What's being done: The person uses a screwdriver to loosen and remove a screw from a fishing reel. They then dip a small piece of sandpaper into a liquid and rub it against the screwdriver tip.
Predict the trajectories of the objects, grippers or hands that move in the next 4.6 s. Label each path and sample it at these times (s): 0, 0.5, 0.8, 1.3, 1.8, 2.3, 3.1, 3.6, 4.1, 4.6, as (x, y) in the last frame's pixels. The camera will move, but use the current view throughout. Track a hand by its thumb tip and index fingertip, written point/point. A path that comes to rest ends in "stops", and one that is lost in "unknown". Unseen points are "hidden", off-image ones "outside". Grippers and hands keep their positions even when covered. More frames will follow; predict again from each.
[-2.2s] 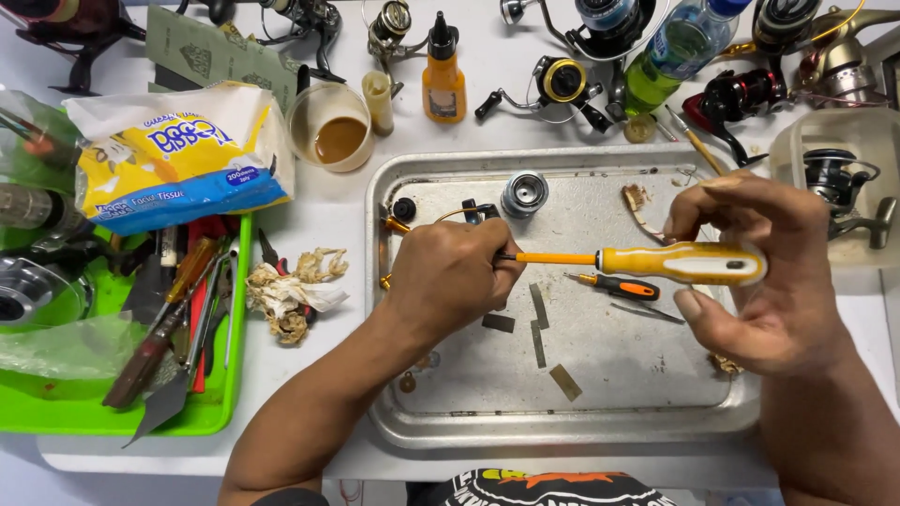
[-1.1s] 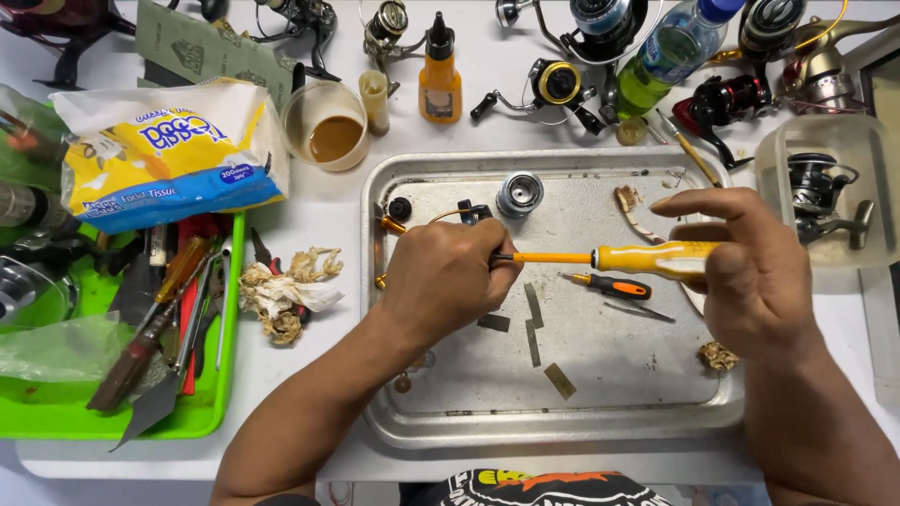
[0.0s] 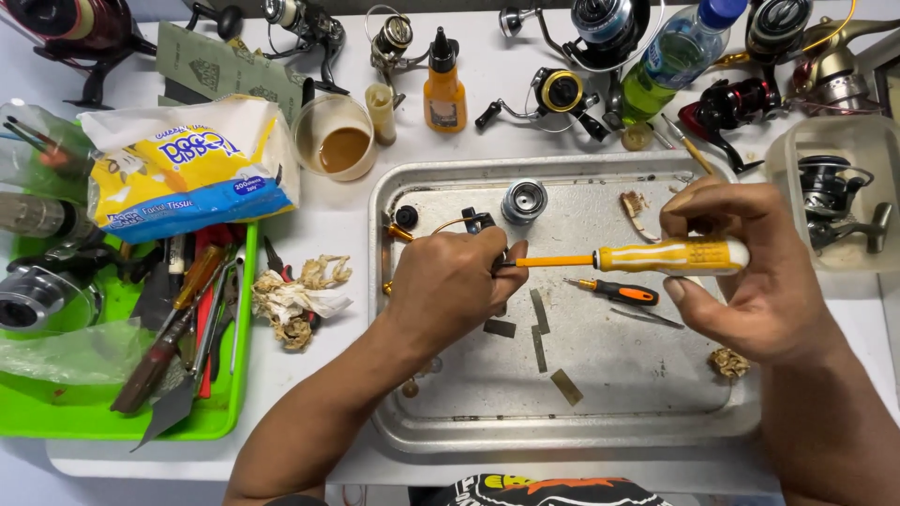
yellow and white screwdriver: (633, 257) (631, 260) (634, 263) (611, 242) (566, 278) (564, 273) hidden hidden (556, 282) (556, 282)
dark blue fishing reel body with wire bail: (482, 239) (482, 241) (483, 242) (487, 253) (483, 270) (482, 274) (479, 267) (482, 269) (482, 268) (489, 261)
left hand: (525, 255)/(493, 266) (524, 260)/(492, 266) (525, 255)/(491, 269) (497, 268)/(476, 262) (493, 272)/(481, 266) (491, 258)/(463, 263) (479, 268)/(489, 249) (475, 285)/(499, 254) (489, 285)/(500, 250) (499, 284)/(508, 252)
right hand: (672, 282)/(692, 213) (703, 258)/(674, 208) (709, 282)/(671, 209) (648, 255)/(630, 228) (607, 293)/(594, 266) (593, 289)/(590, 246) (506, 291)/(506, 285) (497, 286)/(509, 283) (503, 278)/(518, 277) (563, 296)/(554, 292)

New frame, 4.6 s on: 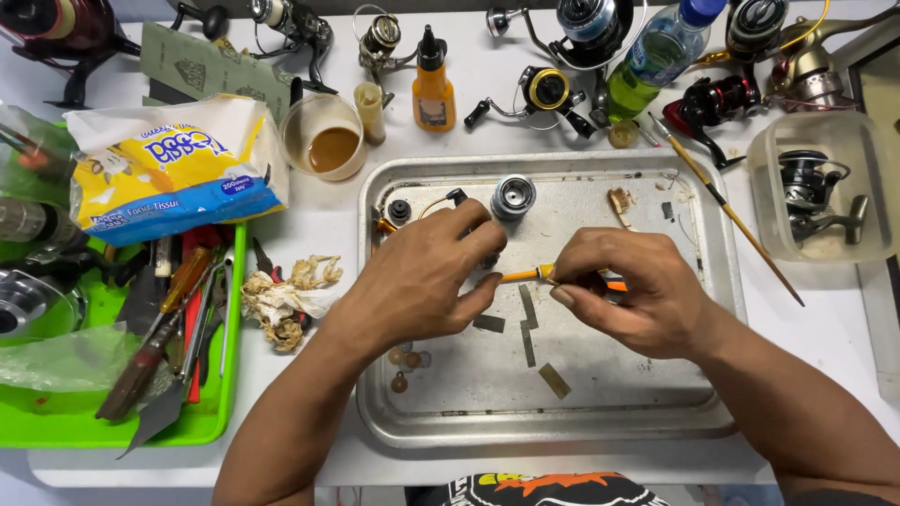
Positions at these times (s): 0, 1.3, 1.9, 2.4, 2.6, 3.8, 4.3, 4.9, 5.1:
dark blue fishing reel body with wire bail: (482, 253) (487, 293) (508, 296) stops
tiny metal screw: hidden (558, 261) (545, 259) (547, 260) (548, 262) (549, 275) stops
left hand: (492, 277)/(500, 245) (475, 266)/(476, 256) (539, 254)/(538, 243) (535, 258)/(542, 256) (535, 257)/(545, 256) (543, 276)/(547, 275) (545, 276)/(541, 277) (543, 283)/(541, 286) (541, 279)/(536, 288)
right hand: (556, 286)/(547, 282) (564, 262)/(556, 255) (550, 259)/(541, 255) (552, 258)/(542, 260) (552, 261)/(542, 258) (547, 281)/(547, 273) (543, 273)/(539, 271) stops

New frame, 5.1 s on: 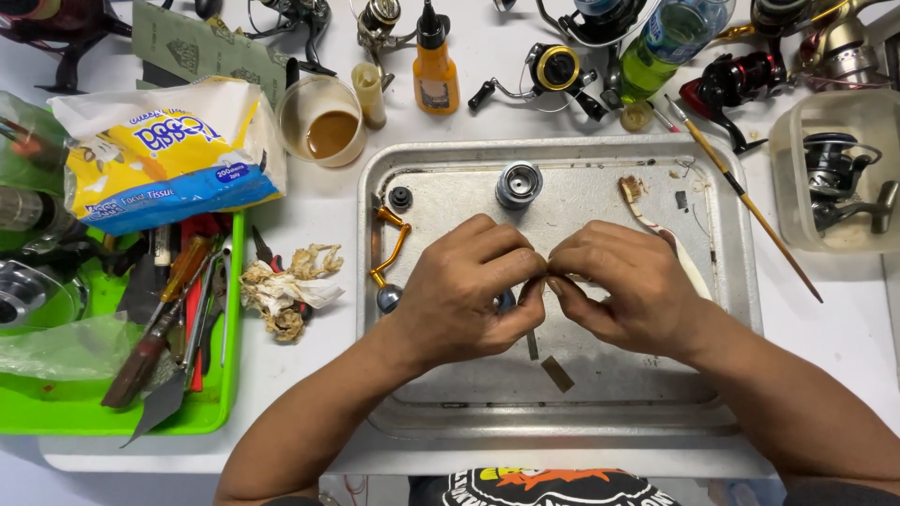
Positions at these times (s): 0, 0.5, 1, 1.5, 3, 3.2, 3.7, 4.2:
tiny metal screw: (547, 270) (547, 272) (547, 275) (549, 273) (544, 272) (546, 273) (547, 272) (559, 241)
left hand: (543, 274)/(538, 283) (543, 278)/(543, 281) (541, 277)/(543, 280) (542, 278)/(543, 284) (538, 272)/(541, 277) (538, 272)/(542, 277) (539, 267)/(542, 269) (430, 164)/(426, 169)
right hand: (547, 274)/(538, 270) (550, 275)/(543, 268) (549, 279)/(542, 274) (552, 277)/(544, 273) (544, 277)/(540, 269) (546, 278)/(546, 267) (542, 276)/(545, 259) (557, 246)/(563, 240)

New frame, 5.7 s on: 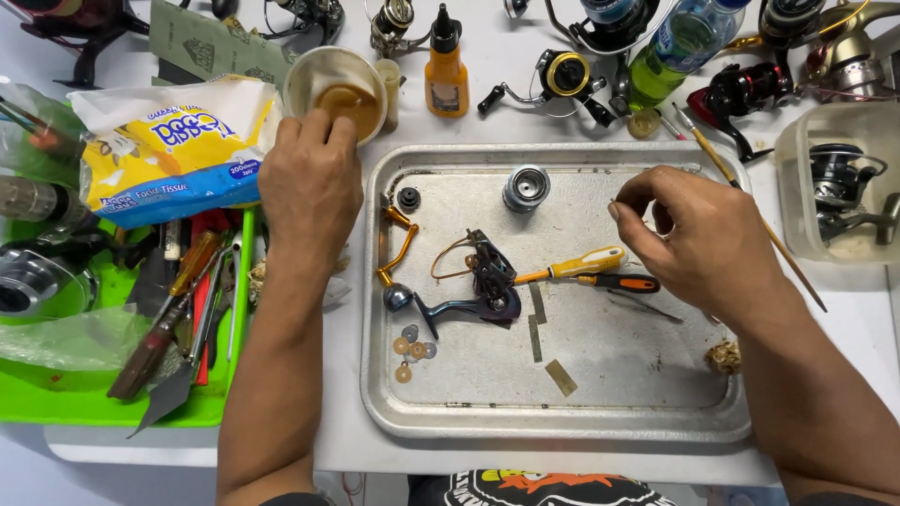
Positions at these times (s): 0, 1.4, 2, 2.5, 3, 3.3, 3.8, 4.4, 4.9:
clear plastic cup of brown liquid: (335, 96) (337, 131) (337, 141) stops
tiny metal screw: (613, 202) (595, 230) (561, 269) (558, 272) (557, 273) (560, 278) (567, 294) hidden hidden
left hand: (334, 139)/(337, 146) (406, 176)/(378, 161) (557, 278)/(555, 270) (548, 277)/(547, 274) (548, 280)/(548, 277) (552, 278)/(556, 280) (554, 295)/(564, 291) (543, 278)/(551, 281) (538, 287)/(561, 285)
right hand: (618, 209)/(624, 209) (601, 238)/(610, 224) (567, 277)/(575, 264) (561, 276)/(567, 265) (565, 278)/(566, 270) (576, 281)/(587, 257) (578, 317)/(584, 288) (560, 342)/(566, 310) (561, 389)/(552, 363)

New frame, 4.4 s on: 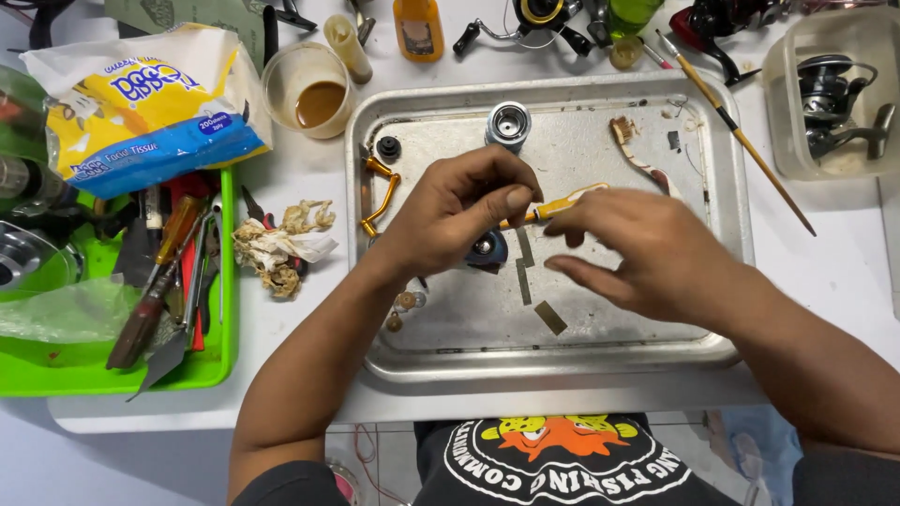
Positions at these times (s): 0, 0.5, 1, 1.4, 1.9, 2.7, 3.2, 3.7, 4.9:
small brownish sandpaper piece: (550, 318) (544, 313) (575, 244) (572, 131) (564, 132) (567, 139) (609, 122) (576, 141) (573, 153)
left hand: (525, 195)/(533, 200) (519, 203)/(543, 201) (524, 184)/(533, 199) (554, 130)/(562, 148) (557, 138)/(563, 158) (575, 153)/(570, 173) (543, 142)/(549, 161) (570, 161)/(565, 180) (567, 158)/(568, 174)
right hand: (548, 267)/(552, 234) (556, 326)/(546, 302) (583, 252)/(574, 236) (587, 135)/(586, 129) (571, 145)/(577, 133) (576, 153)/(584, 140) (617, 128)/(632, 118) (575, 168)/(590, 149) (571, 171)/(595, 157)

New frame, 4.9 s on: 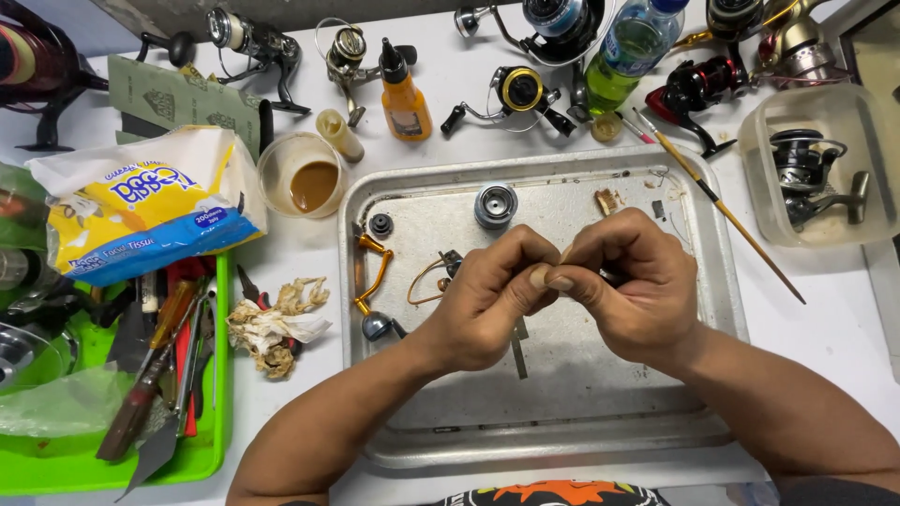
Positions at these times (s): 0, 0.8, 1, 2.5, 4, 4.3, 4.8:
small brownish sandpaper piece: (557, 263) (559, 260) (579, 263) (584, 241) (552, 257) stops
left hand: (550, 274)/(553, 283) (553, 277)/(556, 286) (530, 258)/(546, 270) (550, 278)/(565, 281) (549, 262)/(554, 271) stops
right hand: (556, 277)/(579, 261) (551, 279)/(576, 262) (578, 260)/(595, 248) (594, 226)/(603, 226) (549, 265)/(563, 262) (549, 264)/(563, 262) (545, 258)/(561, 254)

